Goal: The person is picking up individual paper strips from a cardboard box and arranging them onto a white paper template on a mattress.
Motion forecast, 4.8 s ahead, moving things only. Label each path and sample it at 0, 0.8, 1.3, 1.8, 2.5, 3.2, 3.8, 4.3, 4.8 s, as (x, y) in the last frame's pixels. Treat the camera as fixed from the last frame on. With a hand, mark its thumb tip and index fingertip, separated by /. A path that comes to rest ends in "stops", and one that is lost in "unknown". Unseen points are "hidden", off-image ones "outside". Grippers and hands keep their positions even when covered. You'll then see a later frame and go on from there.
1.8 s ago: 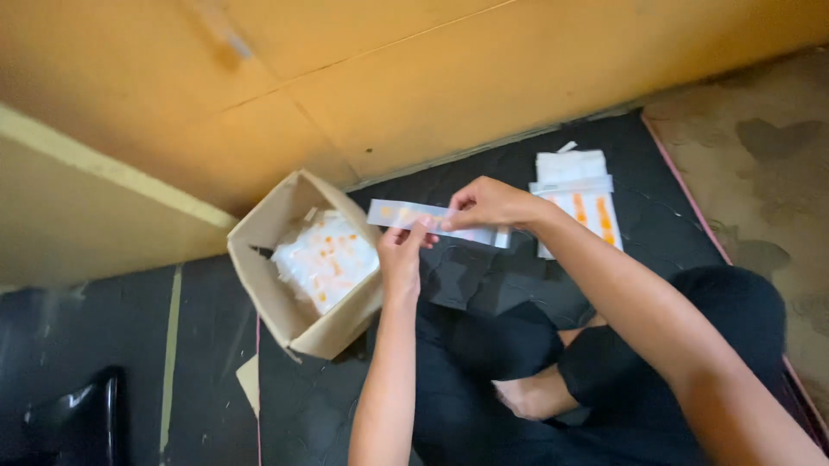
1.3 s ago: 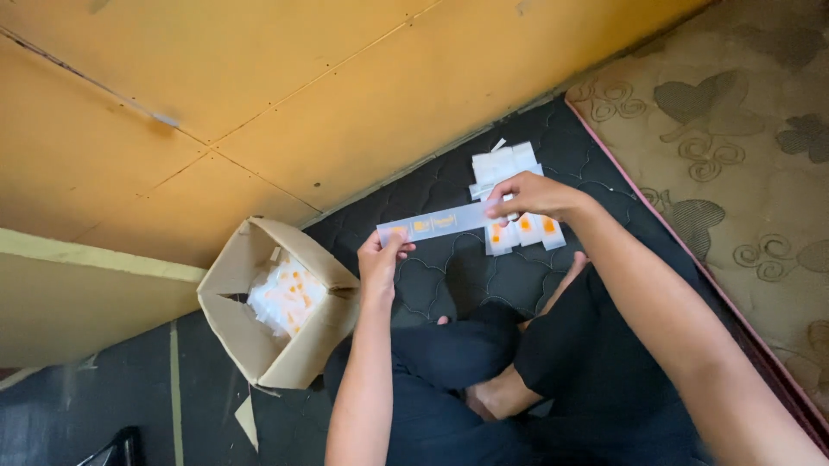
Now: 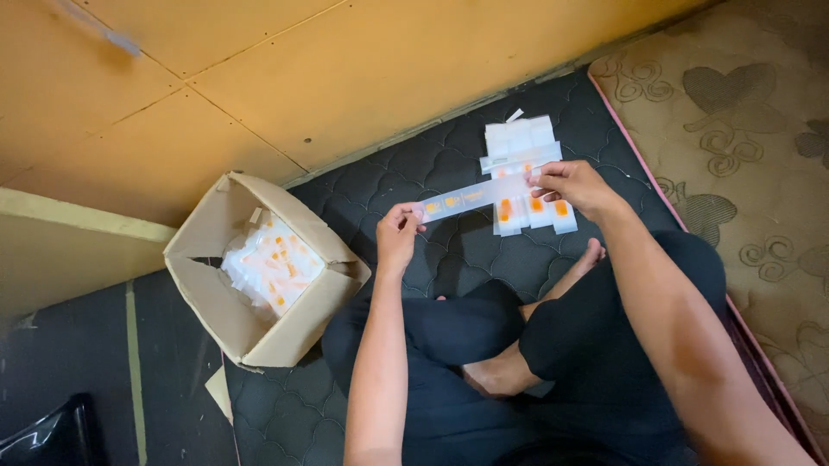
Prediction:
right hand: (537, 181)/(532, 181) (538, 182)/(528, 175) (541, 186)/(526, 177) (534, 183)/(532, 178) (536, 186)/(532, 184) (543, 177)/(537, 178) (434, 217)/(431, 228) (471, 188)/(469, 224) (523, 166)/(522, 200)

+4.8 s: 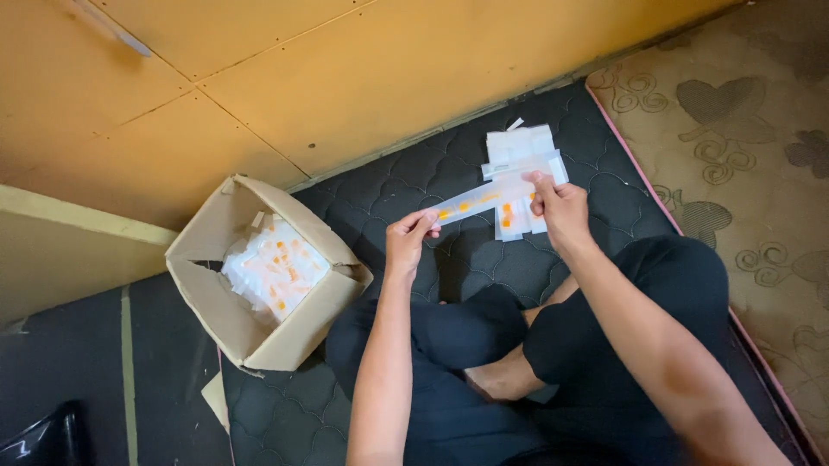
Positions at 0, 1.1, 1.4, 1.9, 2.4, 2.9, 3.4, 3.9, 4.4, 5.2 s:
translucent strip with orange print: (486, 197) (490, 200) (491, 201) (504, 201) (487, 212) (488, 213) (492, 219) (492, 218) (482, 220) (440, 207)
left hand: (435, 216)/(434, 209) (434, 217)/(433, 211) (436, 219)/(438, 214) (460, 249)/(465, 243) (509, 272)/(507, 264) (504, 275)/(503, 264) (503, 278)/(508, 275) (503, 279)/(507, 274) (503, 262)/(493, 255) (410, 165)/(435, 156)
right hand: (532, 171)/(532, 204) (525, 199)/(528, 198) (530, 196)/(532, 191) (530, 175)/(531, 172) (482, 174)/(480, 172) (486, 176)/(485, 173) (493, 183)/(492, 181) (493, 183)/(490, 180) (482, 209)/(480, 207) (478, 235)/(476, 234)

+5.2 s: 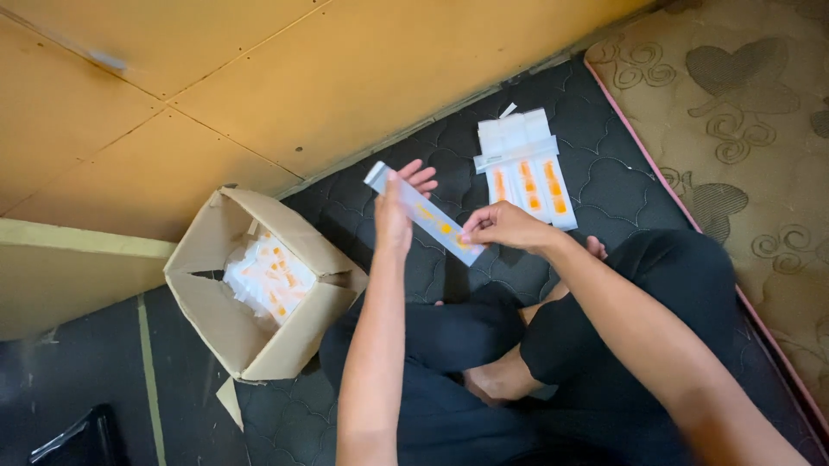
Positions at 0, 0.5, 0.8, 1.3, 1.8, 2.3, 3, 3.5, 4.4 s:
translucent strip with orange print: (425, 214) (460, 203) (461, 201) (469, 218) (464, 215) (455, 219) (457, 217) (459, 216) (475, 273)
left hand: (390, 173)/(417, 161) (420, 225)/(425, 212) (420, 223)/(424, 210) (438, 228)/(445, 219) (427, 229)/(434, 217) (406, 227)/(412, 219) (414, 230)/(419, 221) (414, 230)/(420, 221) (434, 243)/(434, 239)
right hand: (467, 240)/(465, 238) (514, 176)/(515, 174) (507, 185)/(510, 190) (459, 209)/(459, 232) (512, 189)/(520, 197) (529, 199)/(528, 192) (533, 192)/(530, 185) (534, 193)/(532, 185) (476, 266)/(472, 259)

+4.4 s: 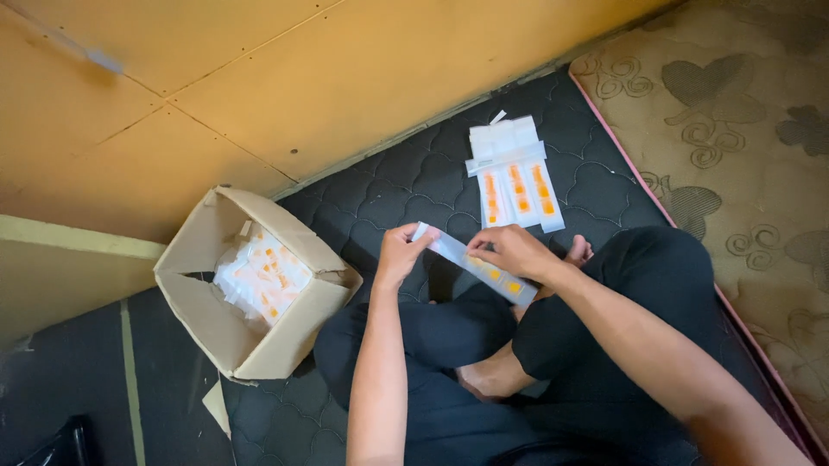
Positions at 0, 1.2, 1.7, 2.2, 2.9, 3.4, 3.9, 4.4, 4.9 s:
translucent strip with orange print: (474, 264) (554, 150) (547, 162) (527, 178) (524, 177) stops
left hand: (435, 236)/(435, 233) (441, 250)/(436, 248) (485, 195)/(483, 190) (505, 166)/(502, 146) (501, 146)/(505, 137) (498, 146)/(507, 133) (501, 144)/(508, 138) (507, 161)/(510, 146) (505, 199)/(476, 194)
right hand: (476, 257)/(472, 251) (564, 147)/(563, 145) (566, 148)/(559, 149) (545, 181)/(543, 173) (550, 164)/(548, 161) (549, 154)/(546, 151) (542, 157)/(542, 157) stops

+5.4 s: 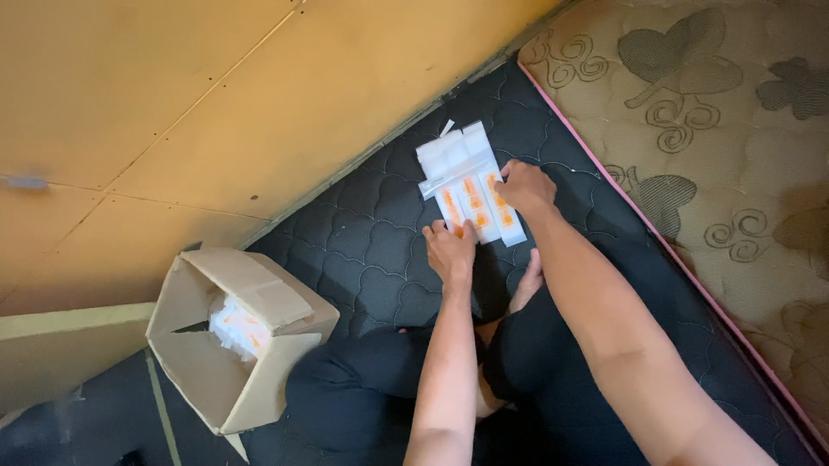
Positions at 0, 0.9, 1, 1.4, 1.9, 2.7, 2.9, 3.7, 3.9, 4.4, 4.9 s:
translucent strip with orange print: (494, 183) (511, 186) stops
translucent strip with orange print: hidden hidden hidden hidden hidden (214, 350) (196, 363) (229, 328) (289, 309) (391, 277) (404, 260)
left hand: (467, 224)/(446, 227) (223, 339)/(220, 338) (191, 365)/(195, 360) (202, 368)/(198, 361) (257, 343)/(241, 344) (206, 367)/(214, 356) (201, 390)/(201, 376) (197, 359)/(197, 361) (239, 333)/(246, 329) (336, 299)/(338, 296) (354, 285)/(358, 285)
right hand: (499, 185)/(506, 178) (306, 290)/(298, 281) (247, 343)/(237, 333) (177, 395)/(169, 388) (259, 365)/(261, 348) (218, 350)/(230, 344) (201, 354)/(209, 348) (256, 312)/(270, 298) (328, 295)/(336, 291) (444, 260)/(445, 259) (459, 239)/(455, 237)

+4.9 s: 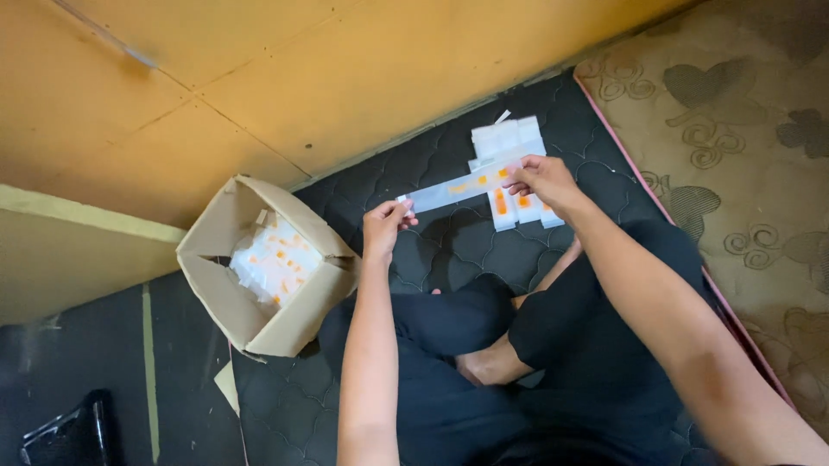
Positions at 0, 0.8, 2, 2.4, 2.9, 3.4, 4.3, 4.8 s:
left hand: (408, 205)/(410, 207) (401, 212)/(403, 209) (416, 200)/(430, 206) (474, 185)/(479, 189) (417, 168)/(415, 171) (463, 151)/(460, 146) (456, 149)/(457, 148) (454, 149)/(455, 147)
right hand: (514, 175)/(510, 173) (508, 176)/(500, 175) (515, 174)/(507, 171) (509, 191)/(505, 184) (502, 208)/(500, 203) (479, 240)/(481, 243) stops

